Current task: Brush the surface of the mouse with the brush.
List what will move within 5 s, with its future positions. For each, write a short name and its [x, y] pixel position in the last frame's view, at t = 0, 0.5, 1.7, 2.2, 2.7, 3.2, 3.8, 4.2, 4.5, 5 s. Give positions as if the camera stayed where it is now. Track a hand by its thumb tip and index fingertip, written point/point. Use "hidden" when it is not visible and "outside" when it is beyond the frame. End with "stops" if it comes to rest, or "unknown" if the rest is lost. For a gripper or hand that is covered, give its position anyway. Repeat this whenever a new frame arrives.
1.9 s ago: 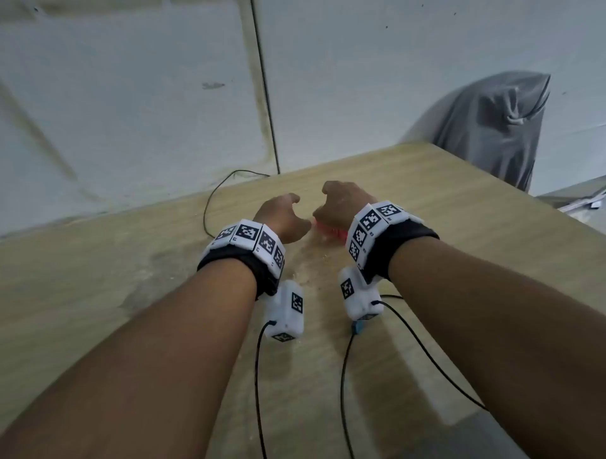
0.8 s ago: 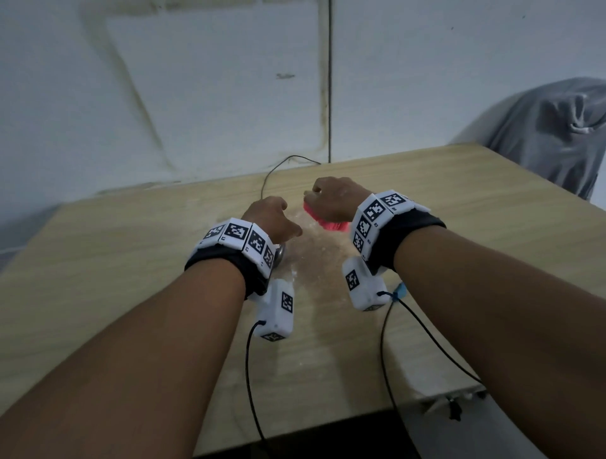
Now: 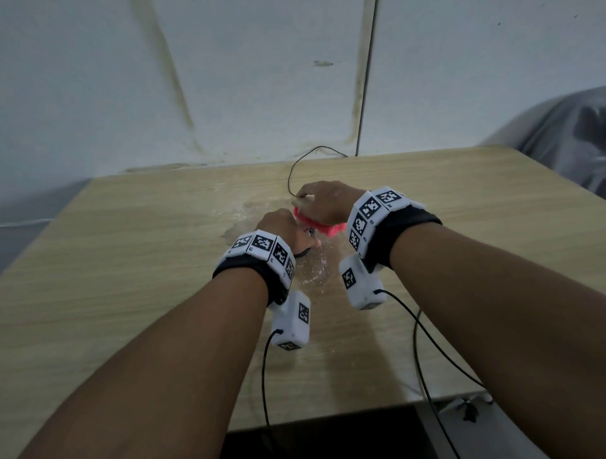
black wired mouse: [307, 239] [301, 229] [295, 211] [288, 209] [280, 200] [274, 191] [262, 189] [264, 190] [268, 193] [269, 185]
scrub brush with pink bristles: [317, 219] [314, 216] [302, 195] [302, 199] [298, 190] [284, 175] [274, 174] [277, 176] [281, 179] [290, 170]
left hand: [318, 238]/[294, 232] [306, 235]/[283, 230] [308, 220]/[294, 224] [298, 221]/[281, 222] [296, 208]/[275, 208] [287, 201]/[270, 200] [281, 197]/[265, 194] [283, 198]/[268, 194] [292, 201]/[275, 203] [288, 194]/[273, 192]
right hand: [295, 199]/[300, 203] [293, 197]/[297, 195] [292, 177]/[295, 186] [295, 181]/[300, 186] [291, 172]/[298, 175] [282, 158]/[287, 160] [270, 155]/[277, 160] [275, 158]/[280, 161] [283, 161]/[279, 159] [293, 152]/[294, 168]

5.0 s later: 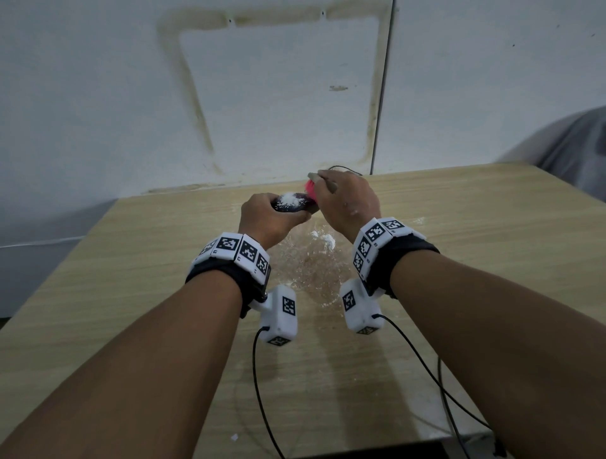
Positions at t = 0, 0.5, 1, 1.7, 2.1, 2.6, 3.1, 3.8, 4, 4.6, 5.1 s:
black wired mouse: [293, 202] [294, 203] [293, 201] [277, 204] [280, 202] [281, 200] [281, 194] [284, 197] [278, 197] [270, 197] [275, 193]
scrub brush with pink bristles: [312, 188] [318, 187] [314, 178] [285, 193] [288, 188] [291, 187] [294, 180] [302, 180] [286, 183] [276, 185] [280, 179]
left hand: [309, 211]/[295, 208] [309, 211]/[292, 201] [309, 210]/[294, 200] [302, 210]/[291, 211] [304, 207]/[292, 211] [306, 207]/[293, 206] [308, 197]/[294, 204] [305, 207]/[287, 200] [301, 202]/[289, 203] [292, 201]/[286, 204] [300, 201]/[290, 201]
right hand: [316, 171]/[316, 186] [322, 171]/[319, 185] [320, 163]/[314, 166] [288, 186]/[286, 168] [294, 181]/[291, 163] [298, 178]/[296, 161] [301, 174]/[299, 152] [303, 171]/[305, 158] [292, 174]/[291, 155] [279, 179]/[280, 160] [286, 172]/[286, 154]

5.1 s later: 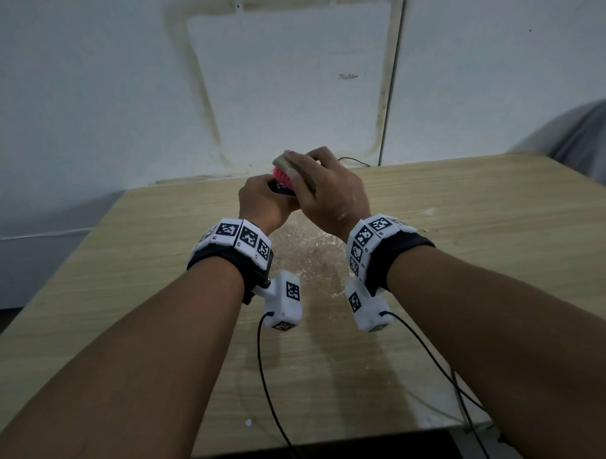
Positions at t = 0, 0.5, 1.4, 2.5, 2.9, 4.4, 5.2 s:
scrub brush with pink bristles: [286, 173] [281, 172] [294, 165] [286, 175] [304, 165] [279, 174] [305, 162]
left hand: [305, 195]/[295, 195] [295, 186]/[285, 181] [307, 192]/[292, 189] [294, 186]/[288, 194] [306, 186]/[283, 173] [280, 183]/[279, 194] [307, 193]/[290, 176]
right hand: [292, 165]/[292, 148] [290, 167]/[287, 146] [300, 154]/[299, 138] [289, 173]/[289, 148] [311, 161]/[311, 140] [283, 175]/[280, 151] [308, 154]/[312, 141]

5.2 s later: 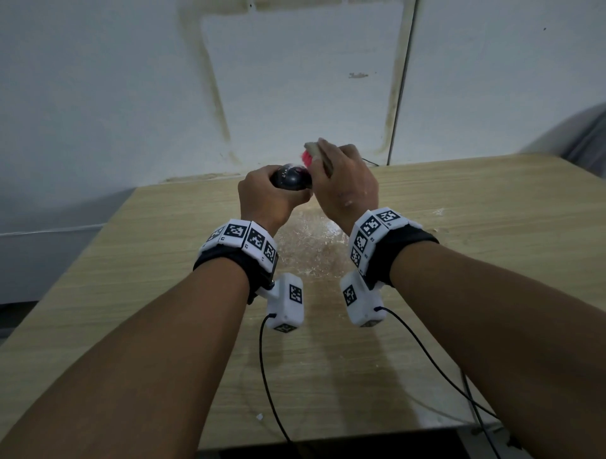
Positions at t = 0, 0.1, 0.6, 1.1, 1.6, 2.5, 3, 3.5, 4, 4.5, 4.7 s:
scrub brush with pink bristles: [313, 157] [307, 158] [308, 160] [304, 167] [318, 155] [322, 158] [317, 159] [298, 153] [300, 149] [312, 153] [321, 154]
left hand: [315, 189]/[298, 172] [317, 182]/[302, 174] [311, 183]/[303, 182] [307, 186]/[303, 193] [324, 192]/[308, 176] [321, 188]/[300, 167] [317, 188]/[290, 169] [318, 184]/[298, 169] [322, 186]/[297, 163] [317, 190]/[293, 162] [313, 195]/[292, 163]
right hand: [317, 149]/[320, 136] [313, 152]/[317, 131] [310, 157]/[314, 136] [307, 166]/[309, 146] [322, 150]/[322, 138] [326, 146]/[324, 143] [322, 148]/[317, 148] [307, 147]/[306, 129] [308, 144]/[308, 125] [322, 145]/[322, 129] [328, 143]/[325, 137]

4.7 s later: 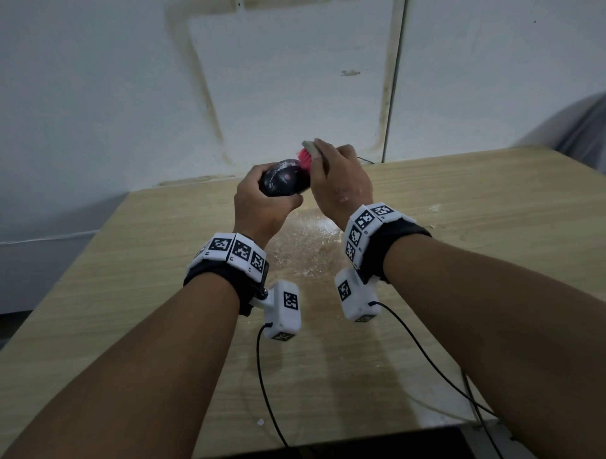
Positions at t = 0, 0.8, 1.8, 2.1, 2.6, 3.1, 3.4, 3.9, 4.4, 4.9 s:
black wired mouse: [284, 178] [278, 178] [278, 182] [281, 183] [276, 186] [274, 181] [286, 176] [280, 171] [274, 168] [265, 169]
scrub brush with pink bristles: [309, 156] [296, 157] [297, 152] [306, 161] [282, 154] [277, 152] [319, 161] [315, 160] [311, 158] [297, 153]
left hand: [303, 197]/[279, 166] [301, 196]/[277, 165] [300, 201]/[278, 170] [299, 203]/[278, 170] [304, 201]/[284, 174] [304, 196]/[282, 167] [302, 197]/[282, 162] [297, 190]/[275, 158] [293, 186]/[268, 158] [286, 183]/[262, 157]
right hand: [315, 145]/[312, 139] [307, 149]/[303, 132] [306, 142]/[304, 128] [314, 146]/[315, 137] [287, 142]/[285, 127] [287, 142]/[286, 125] [328, 146]/[322, 152] [326, 146]/[319, 151] [319, 150]/[318, 140] [305, 141]/[303, 131]

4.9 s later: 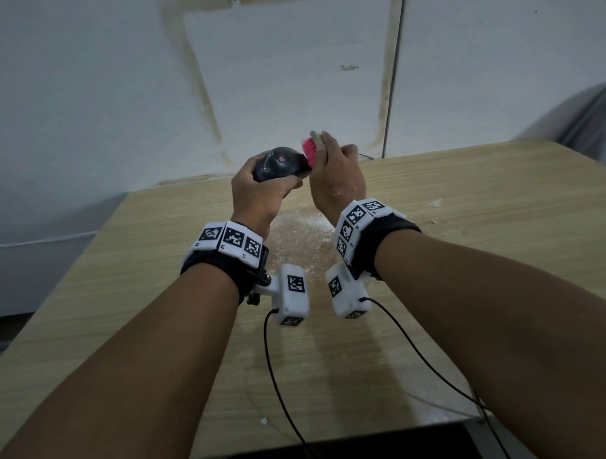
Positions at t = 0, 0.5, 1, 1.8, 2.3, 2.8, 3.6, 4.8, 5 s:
black wired mouse: [282, 165] [280, 172] [276, 178] [275, 175] [276, 175] [286, 160] [273, 180] [289, 198] [293, 196]
scrub brush with pink bristles: [313, 150] [301, 150] [279, 150] [275, 152] [279, 151] [306, 141] [274, 154] [283, 161] [288, 149]
left hand: [303, 180]/[279, 153] [304, 188]/[281, 161] [304, 191]/[288, 169] [294, 177]/[290, 178] [297, 179]/[290, 183] [315, 173]/[291, 158] [299, 179]/[290, 165] [297, 178]/[293, 180] [302, 178]/[297, 190]
right hand: [322, 138]/[320, 128] [305, 139]/[305, 128] [282, 141]/[280, 130] [280, 145]/[282, 128] [283, 147]/[285, 132] [317, 129]/[315, 119] [269, 157]/[272, 135] [277, 164]/[284, 147] [283, 156]/[288, 137]

